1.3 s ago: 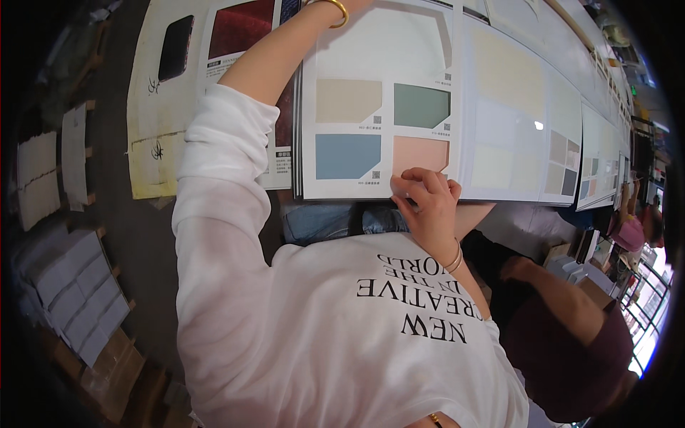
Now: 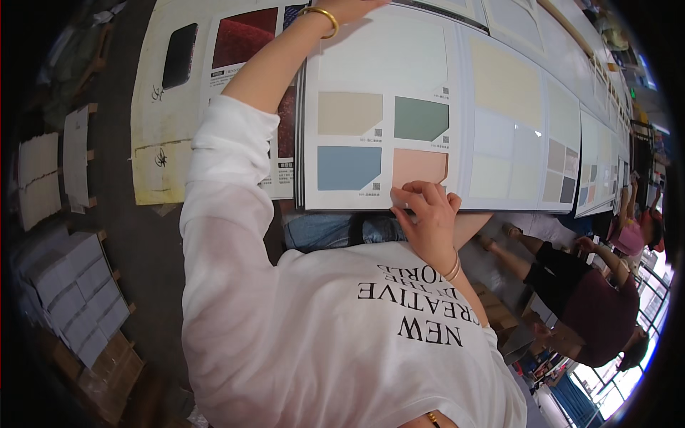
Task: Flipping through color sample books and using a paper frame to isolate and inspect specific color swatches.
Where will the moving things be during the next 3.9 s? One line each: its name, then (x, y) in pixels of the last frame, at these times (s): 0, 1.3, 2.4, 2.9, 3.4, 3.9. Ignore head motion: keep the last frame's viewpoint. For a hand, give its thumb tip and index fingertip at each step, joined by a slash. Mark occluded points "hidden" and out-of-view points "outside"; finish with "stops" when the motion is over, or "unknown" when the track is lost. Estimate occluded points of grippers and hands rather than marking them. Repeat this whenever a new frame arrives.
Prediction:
left hand: outside (320, 22)/outside (308, 13)/outside (294, 3)/outside (306, 14)/(309, 6) (303, 14)/(302, 9)
right hand: (398, 211)/(396, 195) (397, 210)/(396, 193) (399, 209)/(396, 194) (401, 184)/(413, 145) (315, 61)/(336, 23) (301, 49)/(329, 14)

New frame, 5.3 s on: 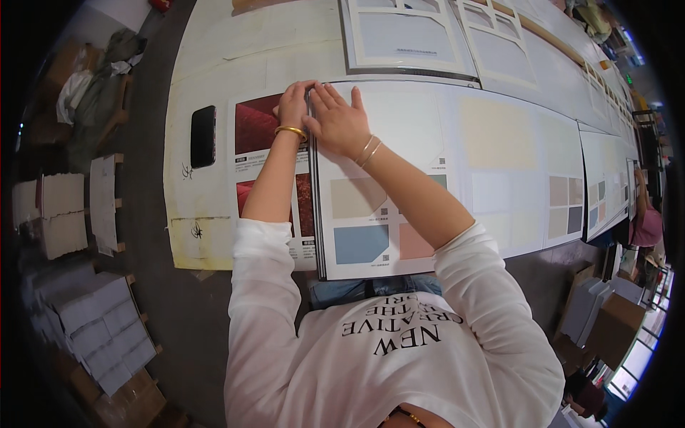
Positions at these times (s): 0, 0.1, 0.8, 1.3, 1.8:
left hand: (296, 82)/(313, 82) (300, 81)/(313, 83) (312, 83)/(308, 84) (311, 82)/(307, 82) (305, 83)/(300, 83)
right hand: (307, 120)/(315, 91) (318, 115)/(327, 85) (426, 106)/(436, 78) (341, 189)/(354, 140) (402, 196)/(416, 153)

